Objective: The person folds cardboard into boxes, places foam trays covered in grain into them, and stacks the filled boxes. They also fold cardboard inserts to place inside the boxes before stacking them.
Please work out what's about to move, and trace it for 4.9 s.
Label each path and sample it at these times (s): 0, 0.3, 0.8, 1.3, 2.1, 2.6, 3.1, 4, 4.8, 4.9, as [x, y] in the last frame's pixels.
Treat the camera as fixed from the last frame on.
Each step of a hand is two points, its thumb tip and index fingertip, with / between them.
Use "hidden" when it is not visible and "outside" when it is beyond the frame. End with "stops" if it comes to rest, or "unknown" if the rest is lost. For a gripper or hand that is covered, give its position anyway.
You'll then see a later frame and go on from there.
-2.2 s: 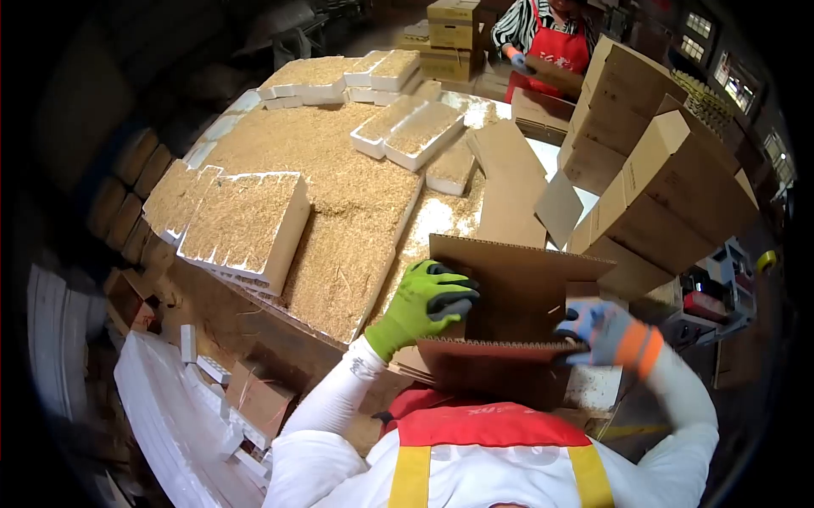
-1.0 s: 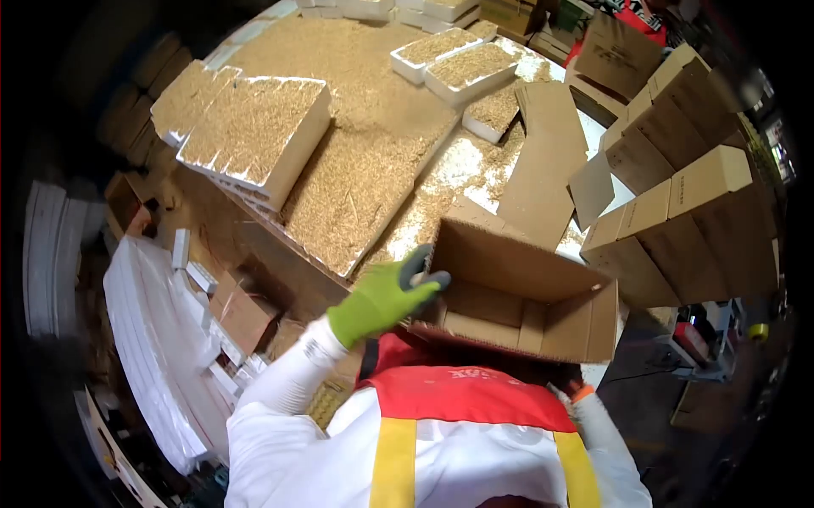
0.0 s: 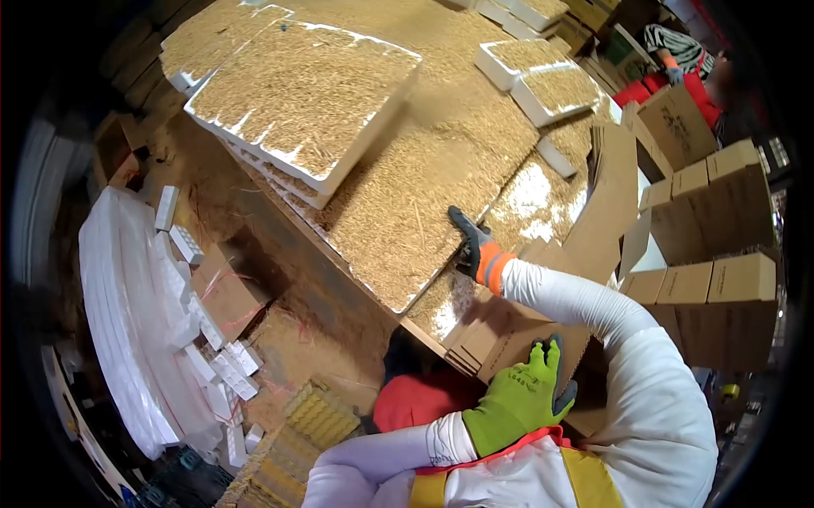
brown cardboard box: [560, 375] [579, 383] [599, 396] [601, 401] [573, 344] [596, 369] [593, 409] [614, 402] [597, 411] [604, 409]
foam tray covered in grain: [417, 241] [435, 226] [680, 311] [626, 420] [603, 404] [591, 395] [591, 395] hidden hidden hidden
foam tray covered in grain: [492, 159] [492, 159] [492, 159] [492, 159] [497, 155] [534, 157] [662, 388] [611, 393] [583, 404] [585, 401]
flat cardboard insert: [602, 216] [602, 216] [602, 216] [602, 216] [602, 216] [602, 216] [602, 216] [602, 216] [602, 216] [598, 245]
left hand: [568, 387]/[547, 341] [570, 391]/[552, 342] [581, 381]/[573, 348] [580, 368]/[570, 350] [586, 379]/[579, 343] [589, 373]/[590, 333] [585, 370]/[583, 351] [604, 393]/[612, 346] [596, 242]/[581, 209] [591, 221]/[578, 217]
right hand: [446, 247]/[451, 218] [462, 209]/[453, 212] [703, 306]/[701, 263] [639, 421]/[634, 373] [504, 158]/[515, 162] [549, 194]/[556, 154] [702, 417]/[698, 383] [645, 401]/[658, 372] [622, 408]/[631, 376] [638, 410]/[649, 383]

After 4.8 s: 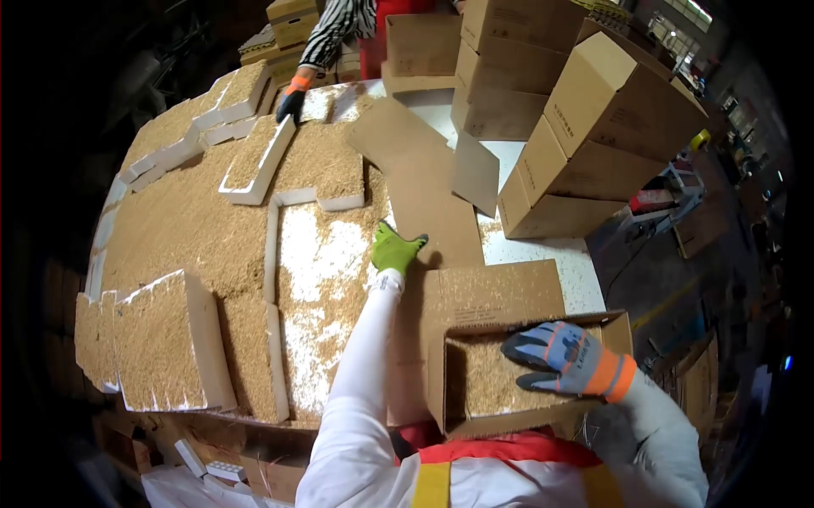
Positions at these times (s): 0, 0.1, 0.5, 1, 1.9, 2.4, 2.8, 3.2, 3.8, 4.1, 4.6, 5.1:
brown cardboard box: [532, 378] [532, 377] [531, 372] [546, 368] [544, 379] [518, 389] [506, 363] [493, 357] outside [667, 32] [675, 55] [671, 64]
flat cardboard insert: [435, 216] [438, 219] [422, 149] [572, 348] [564, 377] [530, 386] [525, 377] [509, 375] hidden hidden hidden hidden
stack of brown cardboard boxes: [591, 140] [591, 140] [591, 140] [591, 140] [591, 140] [591, 140] [591, 140] [591, 140] [591, 140] [591, 140] [591, 140] [623, 157]
left hand: [418, 234]/[383, 223] [408, 215]/[400, 221] [342, 165]/[335, 155] [587, 355]/[607, 338] [534, 437]/[555, 420] [520, 417]/[550, 391] [459, 394]/[445, 376] [427, 402]/[418, 378] outside outside outside [602, 51]/[585, 40]
right hand: [523, 387]/[511, 348] [540, 378]/[533, 342] [669, 332]/[669, 306] [618, 337]/[625, 313] [619, 341]/[626, 318] [569, 394]/[564, 375] [561, 385]/[548, 360] [580, 332]/[565, 326] outside [714, 49]/[707, 48] [717, 128]/[703, 118] [702, 144]/[693, 135]

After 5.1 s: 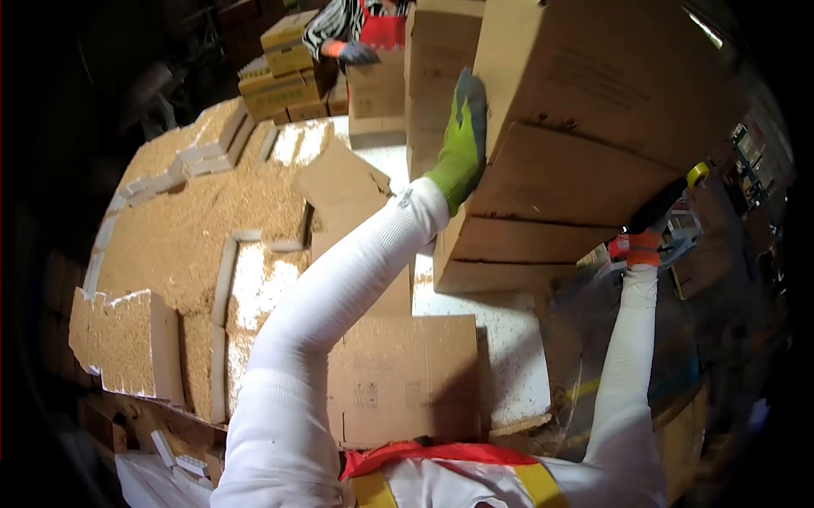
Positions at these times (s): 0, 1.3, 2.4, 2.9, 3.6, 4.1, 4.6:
brown cardboard box: [598, 83] [611, 97] [570, 123] [528, 132] [518, 123] [568, 34] [568, 34]
stack of brown cardboard boxes: [541, 216] [493, 224] [500, 206] [499, 211] [497, 207] [509, 213] [475, 207]
brown cardboard box: [401, 378] [401, 378] [401, 378] [401, 378] [401, 378] [401, 378] [374, 375]
left hand: [469, 88]/[473, 74] [416, 294]/[404, 243] [466, 255]/[438, 215] [466, 259]/[438, 221] [454, 256]/[429, 217] [420, 269]/[414, 251] [292, 409]/[282, 395]
right hand: [675, 189]/[667, 176] [678, 185]/[690, 185] [661, 169]/[675, 167] [546, 262]/[556, 259] [536, 253]/[546, 254] [529, 268]/[536, 271] [464, 364]/[453, 362]

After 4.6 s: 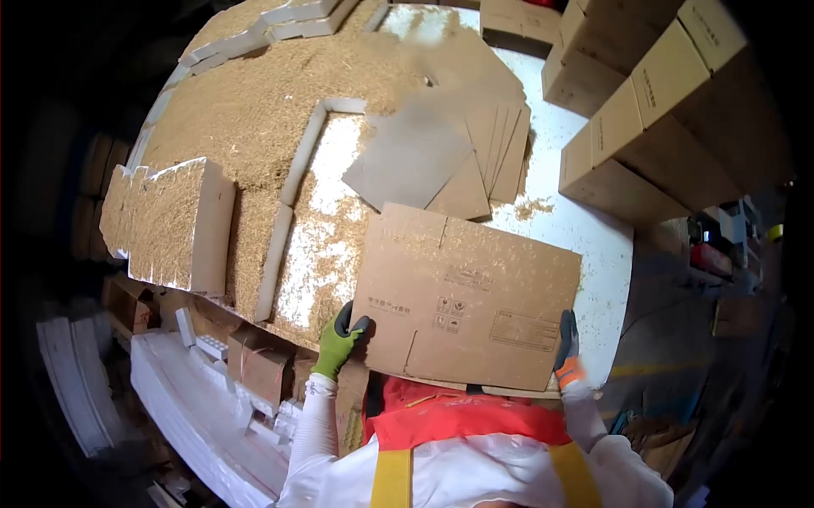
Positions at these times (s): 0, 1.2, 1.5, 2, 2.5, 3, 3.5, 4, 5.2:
brown cardboard box: [464, 298] [331, 323] [346, 297] [330, 286] [351, 281] [358, 287] [388, 275] [433, 244] [428, 299]
foam tray covered in grain: [188, 226] [188, 226] [188, 226] [188, 226] [188, 226] [188, 226] [188, 226] [188, 226] [243, 198]
left hand: [364, 324]/[353, 302] [191, 278]/[197, 264] [294, 288]/[274, 241] [292, 443]/[291, 425] [251, 304]/[253, 292] [272, 297]/[278, 273] [242, 267]/[246, 268] [172, 289]/[204, 258] [244, 300]/[242, 263]
right hand: [566, 316]/[552, 309] [367, 358]/[386, 311] [317, 308]/[378, 220] [308, 254]/[322, 209] [325, 414]/[418, 326] [304, 350]/[290, 292] [460, 272]/[490, 292] [443, 375]/[472, 340] [226, 145]/[254, 131]

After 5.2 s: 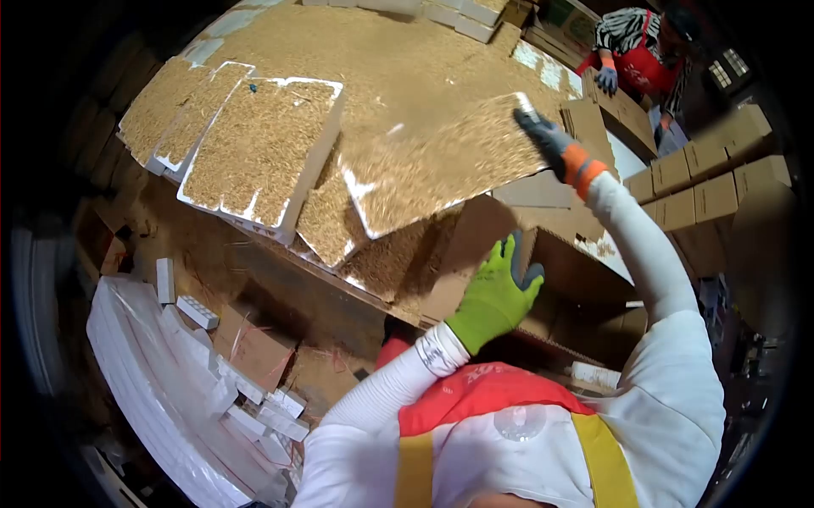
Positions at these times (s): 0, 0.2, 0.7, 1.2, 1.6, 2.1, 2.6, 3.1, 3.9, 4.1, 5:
brown cardboard box: [579, 298] [575, 306] [576, 332] [574, 311] [568, 302] [568, 321] stops
foam tray covered in grain: [439, 163] [553, 161] [584, 318] [566, 305] [563, 301] [535, 304] [535, 304] hidden hidden hidden hidden
foam tray covered in grain: [333, 218] [333, 218] [333, 218] [333, 218] [333, 218] [372, 189] [544, 138] [631, 312] [571, 300] [574, 291] [614, 323]
flat cardboard insert: [534, 193] [534, 193] [534, 193] [534, 193] [534, 193] [534, 193] [534, 193] [534, 193] [534, 193] [532, 175] [599, 265]
left hand: [538, 275]/[512, 236] [533, 270]/[520, 234] [527, 261]/[525, 233] [539, 283]/[521, 237] [525, 275]/[525, 246] [331, 245]/[295, 243] [418, 210]/[380, 162] [550, 292]/[567, 235] [497, 175]/[486, 155] [504, 154]/[489, 144] [553, 239]/[581, 230]
right hand: [518, 116]/[513, 114] [663, 180]/[650, 163] [665, 340]/[663, 324] [633, 321]/[643, 319] [598, 325]/[616, 325] [422, 151]/[446, 156] [598, 109]/[595, 116] [677, 350]/[685, 330] [537, 318]/[536, 265] [561, 307]/[570, 265] [633, 296]/[648, 286]

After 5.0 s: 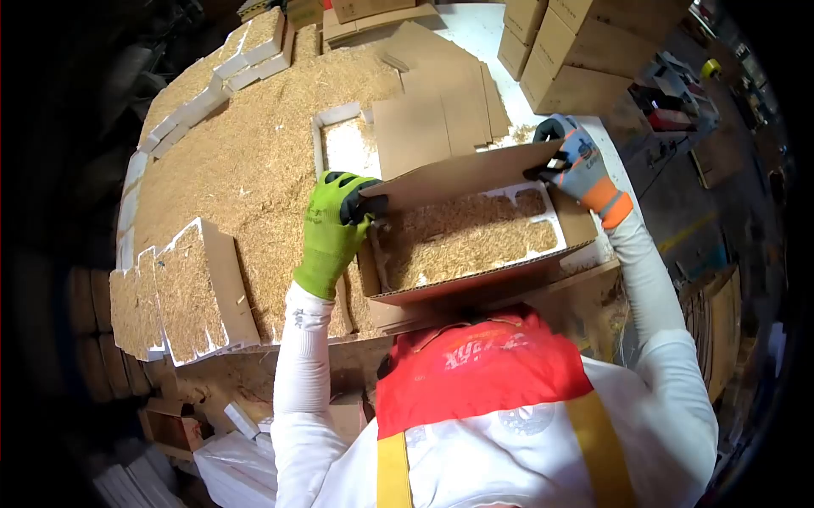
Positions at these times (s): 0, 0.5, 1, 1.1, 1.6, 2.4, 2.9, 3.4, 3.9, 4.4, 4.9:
brown cardboard box: [473, 241] [473, 241] [473, 241] [473, 241] [467, 249] [535, 213] [608, 155] stops
flat cardboard insert: [460, 178] [478, 185] [472, 212] [473, 250] [453, 259] [523, 215] [603, 173] hidden hidden hidden hidden
brown cardboard box: [364, 238] [364, 238] [364, 238] [364, 238] [364, 238] [364, 238] [364, 238] [456, 224] [463, 242] [427, 225] [448, 233]
left hand: [362, 213]/[374, 184] [382, 215]/[386, 199] [383, 235]/[394, 219] [392, 277]/[394, 268] [351, 273]/[320, 233] [431, 227]/[428, 231] [571, 163]/[553, 158] [405, 289]/[360, 277] [379, 218]/[380, 162] [471, 282]/[476, 257] [386, 274]/[391, 247]
right hand: [527, 174]/[537, 148] [537, 187]/[537, 152] [556, 203]/[547, 193] [552, 231]/[551, 228] [526, 269]/[522, 239] [585, 220]/[573, 212] [640, 200]/[637, 195] [538, 258]/[561, 236] [492, 213]/[498, 167] [444, 151]/[438, 120] [444, 171]/[413, 121]

